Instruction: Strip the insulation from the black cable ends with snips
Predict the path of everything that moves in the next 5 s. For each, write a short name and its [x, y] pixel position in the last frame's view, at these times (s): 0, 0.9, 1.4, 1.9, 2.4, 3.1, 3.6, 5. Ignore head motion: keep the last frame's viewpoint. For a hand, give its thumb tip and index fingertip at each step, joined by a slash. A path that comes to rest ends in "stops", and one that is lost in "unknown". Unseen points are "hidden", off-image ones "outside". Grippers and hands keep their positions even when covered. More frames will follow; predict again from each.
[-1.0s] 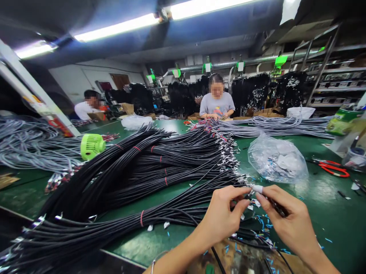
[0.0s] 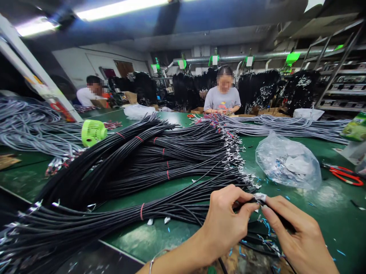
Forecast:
black thread snips: [284, 221] [300, 232] [295, 223] [309, 225] [286, 237] [276, 241] [300, 191] [293, 222]
black cable: [247, 202] [255, 211] [253, 211] [247, 200] [251, 208] [250, 216] [256, 216] [248, 205]
left hand: [256, 204]/[255, 207] [271, 209]/[262, 234] [281, 224]/[261, 223] [257, 200]/[256, 206] [260, 205]/[257, 217] [257, 216]/[259, 224] [265, 219]/[269, 225] [256, 204]/[260, 210]
right hand: [264, 211]/[256, 201] [274, 216]/[270, 217] [269, 210]/[270, 221] [277, 211]/[279, 217] [266, 217]/[264, 214] [265, 215]/[263, 222] [280, 186]/[289, 207] [266, 210]/[263, 213]

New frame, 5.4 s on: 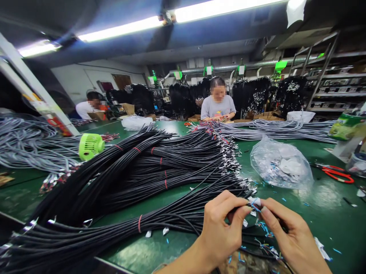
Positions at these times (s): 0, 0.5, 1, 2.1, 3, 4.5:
black thread snips: [280, 222] [280, 222] [281, 225] [278, 211] [287, 216] [312, 196]
left hand: [246, 206]/[252, 210] [245, 206]/[251, 210] [243, 206]/[247, 205] [252, 209]/[257, 221] [251, 212]/[256, 226] [249, 205]/[250, 222]
right hand: [259, 213]/[250, 204] [258, 212]/[249, 205] [259, 212]/[254, 205] [260, 207]/[258, 215] [261, 215]/[263, 221] [290, 191]/[292, 190]

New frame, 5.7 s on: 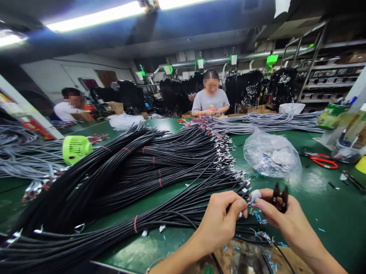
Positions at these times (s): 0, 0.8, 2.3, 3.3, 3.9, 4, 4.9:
black thread snips: [280, 200] [287, 211] [274, 213] [276, 209] [279, 216] [277, 208] hidden
black cable: [240, 205] [238, 204] [235, 200] [232, 201] [238, 206] [238, 205] [230, 202]
left hand: [243, 199]/[246, 221] [244, 203]/[249, 209] [239, 202]/[246, 201] [239, 196]/[243, 212] [243, 205]/[246, 210] [243, 205]/[247, 208] [240, 196]/[245, 214]
right hand: [254, 201]/[252, 201] [255, 203]/[257, 193] [252, 205]/[242, 197] [255, 204]/[253, 201] [254, 206]/[256, 208] [253, 203]/[256, 207] unknown

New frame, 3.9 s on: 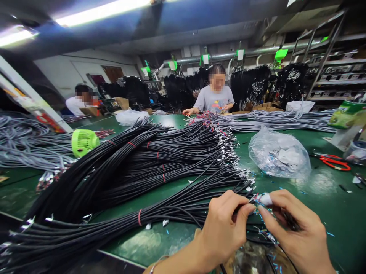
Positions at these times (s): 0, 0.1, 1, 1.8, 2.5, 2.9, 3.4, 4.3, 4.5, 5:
black thread snips: [289, 219] [286, 211] hidden [291, 209] [291, 210] [290, 213] [285, 212] [304, 202] [269, 213] [287, 199]
black cable: [243, 205] [244, 205] [235, 201] [241, 206] [241, 207] [241, 207] [241, 207] [249, 225] hidden hidden
black cable: hidden hidden hidden hidden hidden hidden hidden hidden [240, 197] [250, 188]
left hand: [248, 205]/[252, 210] [249, 206]/[253, 208] [246, 196]/[251, 215] [250, 203]/[251, 210] [250, 204]/[251, 212] [250, 204]/[251, 212] [251, 204]/[251, 212] [257, 205]/[255, 232] [247, 196]/[248, 205] [255, 190]/[257, 187]

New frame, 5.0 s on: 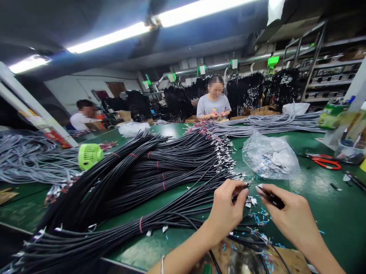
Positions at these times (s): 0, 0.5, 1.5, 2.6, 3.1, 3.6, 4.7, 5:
black thread snips: [272, 198] [280, 207] [270, 212] [275, 244] [273, 229] [290, 202] [254, 201] [255, 204]
black cable: [240, 190] [237, 196] [232, 196] [224, 189] [237, 206] [243, 208] [235, 201] [236, 202]
left hand: [244, 191]/[246, 189] [240, 197]/[247, 196] [239, 193]/[242, 204] [240, 187]/[230, 197] [250, 204]/[247, 215] [246, 208]/[248, 214] [240, 191]/[237, 214] [241, 192]/[237, 214]
right hand: [262, 195]/[257, 190] [257, 199]/[254, 194] [252, 204]/[245, 198] [255, 215]/[254, 215] [254, 208]/[253, 210] [260, 196]/[263, 205] [249, 204]/[250, 193] [250, 204]/[249, 196]

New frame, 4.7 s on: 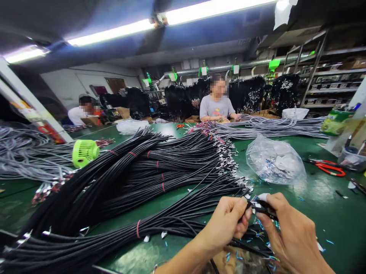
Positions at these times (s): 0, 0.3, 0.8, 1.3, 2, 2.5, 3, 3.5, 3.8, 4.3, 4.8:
black thread snips: [265, 209] [266, 211] [295, 223] [282, 209] [283, 224] [287, 221] [288, 222] [291, 209] [284, 209] [351, 191] [296, 215]
black cable: [246, 208] [247, 209] [247, 209] [242, 210] [240, 210] [241, 208] [246, 207] [247, 213] [252, 210] [235, 206] [245, 209]
left hand: [253, 197]/[247, 223] [254, 198]/[248, 223] [261, 208]/[259, 219] [256, 210]/[265, 208] [245, 209]/[252, 208] [246, 209]/[249, 210] [251, 201]/[248, 229] [253, 212]/[255, 217] [253, 210]/[254, 220] [249, 203]/[248, 225] [254, 206]/[254, 221]
right hand: [261, 212]/[261, 199] [261, 211]/[259, 202] [266, 209]/[268, 219] [261, 203]/[257, 208] [259, 214]/[248, 205] [265, 211]/[256, 203] [266, 213]/[259, 207] [265, 208]/[268, 213] [261, 208]/[266, 212] [299, 186]/[300, 187] [267, 205]/[267, 210]

